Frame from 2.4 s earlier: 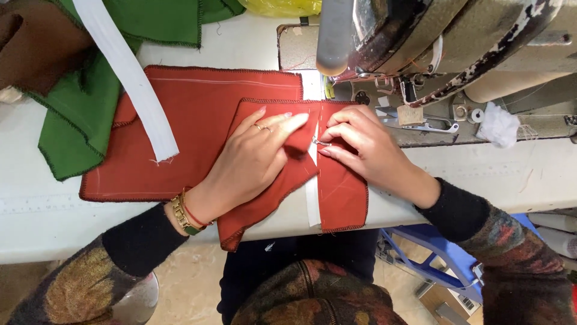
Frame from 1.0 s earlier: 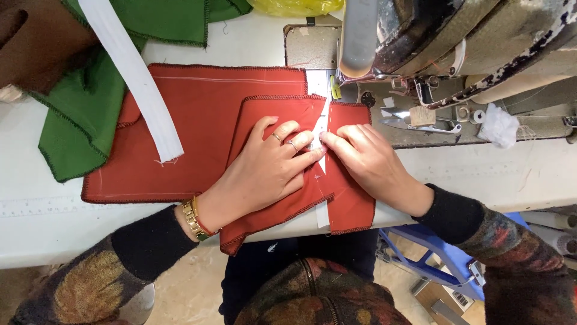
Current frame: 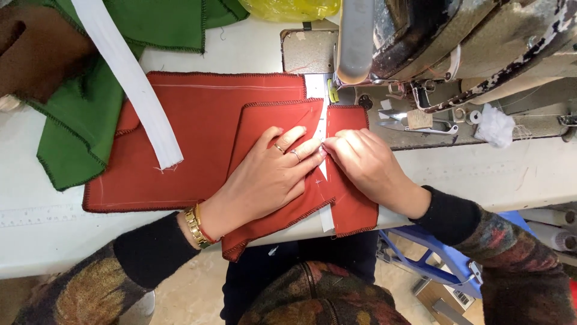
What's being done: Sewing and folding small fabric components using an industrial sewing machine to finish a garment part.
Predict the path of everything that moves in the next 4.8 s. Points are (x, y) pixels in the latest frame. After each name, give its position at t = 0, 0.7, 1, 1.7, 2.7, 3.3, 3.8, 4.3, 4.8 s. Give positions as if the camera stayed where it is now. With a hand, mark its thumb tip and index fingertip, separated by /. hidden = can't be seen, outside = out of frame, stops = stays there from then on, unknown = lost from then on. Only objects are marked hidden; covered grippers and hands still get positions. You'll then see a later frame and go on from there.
small red fabric piece with zipper: (301, 172) (302, 170) (304, 171) (308, 172) (308, 167) (309, 172) (311, 172) (292, 158) (294, 158)
large red fabric panel: (194, 142) (194, 142) (194, 142) (194, 142) (194, 142) (194, 142) (194, 142) (169, 103) (163, 105)
long white zipper strip: (136, 84) (136, 84) (136, 84) (136, 84) (136, 84) (136, 84) (136, 84) (95, 48) (115, 61)
green fabric piece: (84, 121) (84, 121) (84, 121) (84, 121) (84, 121) (84, 121) (84, 121) (64, 113) (77, 116)
left hand: (308, 174)/(323, 153) (308, 175)/(323, 153) (307, 170)/(323, 151) (284, 141)/(282, 134) (276, 130)/(278, 128) (320, 151)/(316, 143) (319, 159)/(311, 153) (200, 78)/(170, 44) (288, 201)/(287, 211)
right hand: (332, 147)/(329, 143) (331, 126)/(334, 129) (329, 136)/(331, 124) (337, 155)/(334, 130) (336, 156)/(336, 125) (337, 156)/(338, 125) (337, 156)/(331, 128) (341, 156)/(334, 127) (341, 155)/(335, 126)

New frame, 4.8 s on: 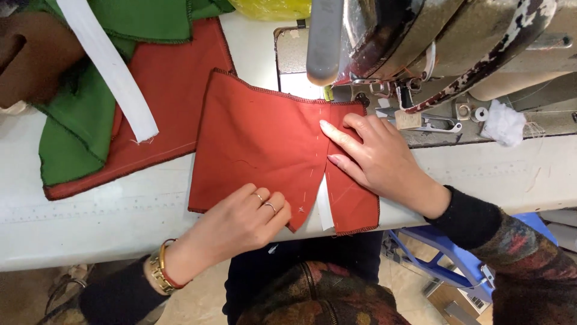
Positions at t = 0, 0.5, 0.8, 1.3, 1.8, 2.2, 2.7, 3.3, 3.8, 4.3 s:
small red fabric piece with zipper: (283, 158) (293, 177) (290, 168) (289, 167) (291, 168) (292, 168) (292, 167) (291, 167) (292, 167) (290, 171)
left hand: (276, 201)/(275, 211) (328, 204)/(322, 135) (313, 192)/(316, 134) (312, 192)/(316, 134) (315, 193)/(315, 137) (316, 191)/(311, 130) (316, 188)/(310, 131) (316, 189)/(312, 128) (316, 189)/(318, 129) (311, 202)/(314, 137)
right hand: (333, 154)/(326, 125) (337, 154)/(328, 128) (335, 152)/(327, 123) (335, 148)/(330, 117) (340, 143)/(336, 124) (335, 172)/(323, 125) (331, 172)/(323, 128) (336, 154)/(327, 121) (337, 150)/(332, 115) (342, 142)/(331, 118)

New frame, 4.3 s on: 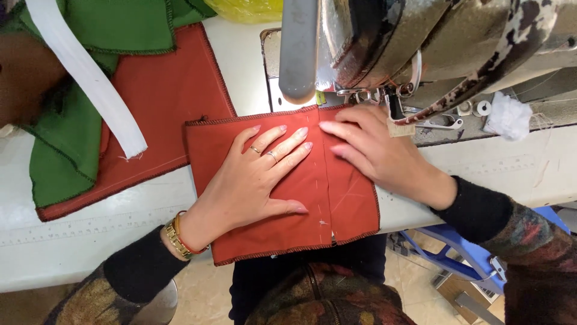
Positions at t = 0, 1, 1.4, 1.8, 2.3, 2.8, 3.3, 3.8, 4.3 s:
small red fabric piece with zipper: (285, 181) (278, 194) (280, 194) stops
left hand: (308, 212)/(308, 144) (304, 219)/(304, 153) (305, 219)/(305, 153) (314, 111)/(312, 92) (308, 101)/(305, 109) (300, 99)/(298, 109) (302, 104)/(300, 101) (310, 126)/(302, 97) (308, 132)/(302, 120)
right hand: (338, 148)/(325, 123) (355, 89)/(350, 88) (339, 95)/(343, 101) (313, 102)/(338, 85) (324, 101)/(332, 94) (333, 85)/(334, 84) (350, 97)/(347, 102) (321, 109)/(337, 84) (352, 135)/(352, 119)

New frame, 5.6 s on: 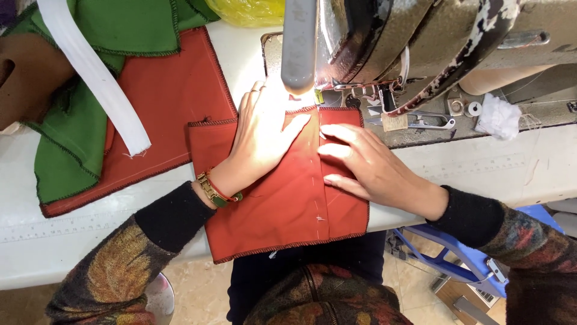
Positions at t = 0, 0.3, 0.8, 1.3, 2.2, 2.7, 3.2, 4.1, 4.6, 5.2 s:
left hand: (306, 116)/(288, 88) (305, 133)/(303, 119) (306, 176)/(310, 139) (304, 160)/(298, 142) (294, 124)/(295, 127) (293, 124)/(296, 123) (297, 126)/(297, 126) (301, 147)/(300, 133) (302, 176)/(301, 131) (302, 186)/(301, 134)
right hand: (326, 177)/(320, 151) (323, 178)/(315, 156) (329, 165)/(324, 141) (325, 161)/(319, 144) (326, 159)/(318, 146) (325, 158)/(316, 145) (325, 160)/(313, 142) (326, 161)/(312, 145) (328, 161)/(312, 142) (328, 200)/(311, 159)

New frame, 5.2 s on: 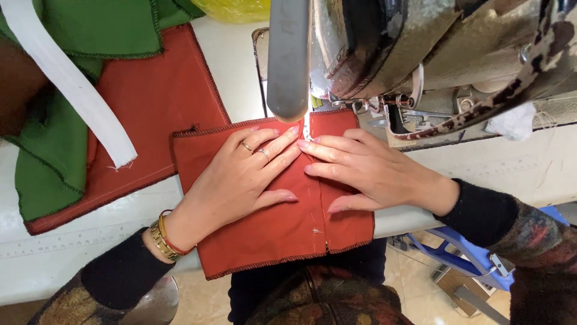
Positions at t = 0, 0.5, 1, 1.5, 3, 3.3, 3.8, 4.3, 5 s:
small red fabric piece with zipper: (277, 193) (277, 193) (276, 193) (277, 193) (281, 190) (284, 187) (286, 181) (287, 177) (288, 176)
left hand: (299, 199)/(297, 143) (300, 198)/(298, 144) (299, 198)/(298, 146) (300, 198)/(299, 147) (304, 202)/(308, 144) (307, 198)/(310, 141) (309, 191)/(312, 133) stops
right hand: (327, 213)/(308, 169) (333, 165)/(324, 137) (331, 159)/(319, 124) (329, 156)/(316, 125) (334, 153)/(319, 119) (340, 149)/(328, 112) (357, 157)/(333, 119) (367, 115)/(352, 103) (344, 122)/(340, 116)

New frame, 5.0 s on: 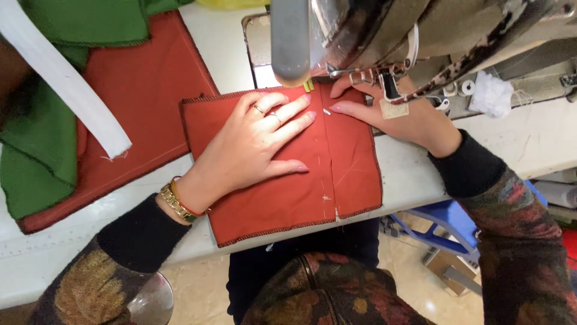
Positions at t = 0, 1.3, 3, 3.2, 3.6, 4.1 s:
right hand: (337, 103)/(333, 99) (319, 99)/(315, 99) (381, 96)/(328, 92) (334, 115)/(318, 93) (329, 110)/(312, 85) (326, 111)/(319, 90)

